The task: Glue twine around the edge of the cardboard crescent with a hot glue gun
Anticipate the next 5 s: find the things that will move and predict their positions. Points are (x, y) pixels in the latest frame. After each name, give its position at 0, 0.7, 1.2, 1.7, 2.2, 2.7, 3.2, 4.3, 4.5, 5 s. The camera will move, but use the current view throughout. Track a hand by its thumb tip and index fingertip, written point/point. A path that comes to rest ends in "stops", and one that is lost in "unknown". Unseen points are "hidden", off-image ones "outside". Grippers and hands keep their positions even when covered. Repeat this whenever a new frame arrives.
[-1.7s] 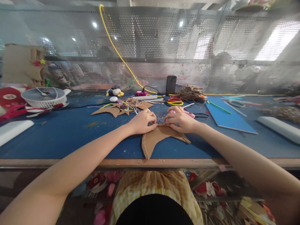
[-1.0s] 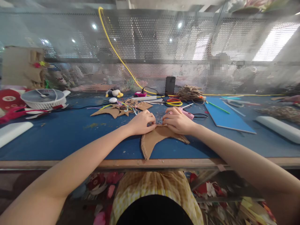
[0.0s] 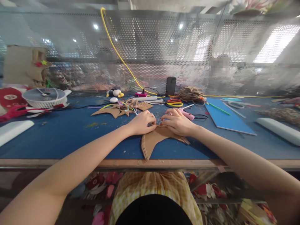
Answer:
pink hot glue gun: (187, 115) (187, 115) (187, 115) (187, 115) (187, 115) (187, 115) (187, 115) (178, 113) (178, 111) (176, 103)
right hand: (166, 125)/(160, 126) (168, 123)/(160, 124) (168, 123)/(159, 127) (168, 116)/(168, 117) (171, 111)/(173, 113) (171, 111)/(172, 113) (171, 111)/(170, 113) (180, 115)/(179, 114) (181, 114)/(182, 112) (184, 105)/(179, 101)

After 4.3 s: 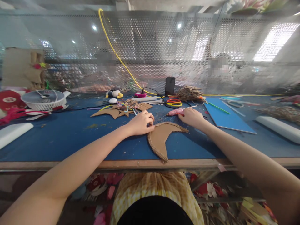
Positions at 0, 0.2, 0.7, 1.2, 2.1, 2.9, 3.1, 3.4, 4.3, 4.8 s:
pink hot glue gun: (177, 112) (177, 110) (175, 103) (171, 107) (165, 112) (165, 111) (165, 111) (166, 111) (172, 104) (174, 112)
left hand: (154, 126)/(151, 129) (154, 127)/(151, 129) (153, 128)/(150, 129) (154, 125)/(153, 128) (154, 124)/(153, 127) (154, 123)/(154, 128) (154, 124)/(154, 128) (154, 124)/(154, 128) (154, 129)/(151, 130) (156, 124)/(156, 125)
right hand: (179, 115)/(179, 114) (181, 114)/(182, 112) (183, 105)/(179, 101) (174, 112)/(175, 110) (169, 115)/(170, 113) (172, 113)/(171, 112) (172, 112)/(171, 111) (172, 111)/(170, 110) (177, 108)/(177, 99) (175, 114)/(175, 110)

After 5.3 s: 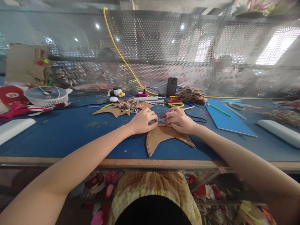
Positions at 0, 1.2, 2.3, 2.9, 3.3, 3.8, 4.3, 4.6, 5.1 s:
left hand: (157, 123)/(156, 124) (156, 123)/(156, 124) (157, 123)/(156, 124) (157, 125)/(155, 125) (153, 126)/(151, 127) (152, 125)/(150, 126) (155, 125)/(151, 126) (154, 126)/(149, 128) (153, 126)/(149, 128)
right hand: (170, 123)/(165, 127) (168, 124)/(163, 126) (167, 123)/(160, 126) (166, 121)/(164, 122) (167, 140)/(162, 127) (170, 133)/(163, 125) (178, 113)/(185, 112) (175, 113)/(180, 118) (178, 114)/(179, 116)

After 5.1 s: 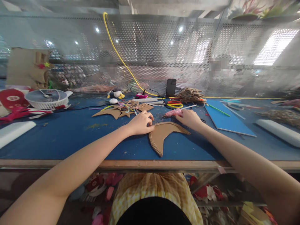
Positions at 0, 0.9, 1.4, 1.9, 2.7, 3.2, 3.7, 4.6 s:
pink hot glue gun: (175, 112) (173, 106) (167, 112) (165, 113) (165, 113) (166, 113) (167, 112) (177, 113)
left hand: (153, 127)/(149, 130) (154, 126)/(151, 129) (153, 124)/(153, 127) (153, 124)/(153, 127) (153, 124)/(153, 128) (153, 124)/(153, 128) (153, 129)/(150, 130) (156, 125)/(154, 126)
right hand: (177, 115)/(178, 117) (176, 111)/(177, 108) (172, 116)/(172, 114) (171, 116)/(169, 115) (173, 114)/(170, 113) (173, 113)/(170, 110) (172, 113)/(169, 108) (179, 113)/(179, 110)

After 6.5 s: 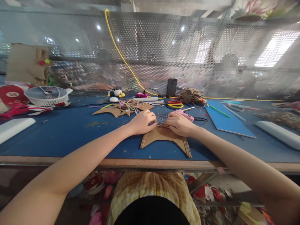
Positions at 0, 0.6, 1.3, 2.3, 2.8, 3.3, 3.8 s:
pink hot glue gun: (184, 115) (184, 115) (184, 115) (184, 115) (178, 113) (177, 104) (176, 109)
left hand: (156, 123)/(154, 125) (156, 123)/(154, 124) (156, 123)/(154, 125) (155, 127)/(151, 127) (152, 127)/(148, 129) (154, 125)/(149, 128) (154, 122)/(153, 125)
right hand: (168, 124)/(164, 128) (167, 125)/(162, 128) (167, 126)/(160, 127) (175, 112)/(177, 112) (180, 116)/(177, 115) (183, 108)/(182, 104) (179, 115)/(180, 113)

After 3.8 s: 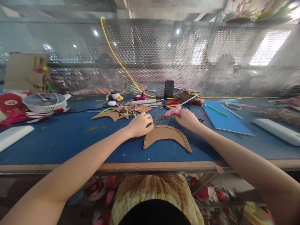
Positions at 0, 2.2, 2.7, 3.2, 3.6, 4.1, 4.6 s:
white oval earbud case: (112, 103) (112, 103) (125, 98) (136, 99) (162, 101) (157, 109) (155, 112)
right hand: (177, 116)/(179, 114) (176, 117)/(177, 119) (176, 118)/(176, 118) (174, 112)/(177, 113) (157, 114)/(158, 111) (159, 114)/(155, 110) (156, 120)/(157, 115)

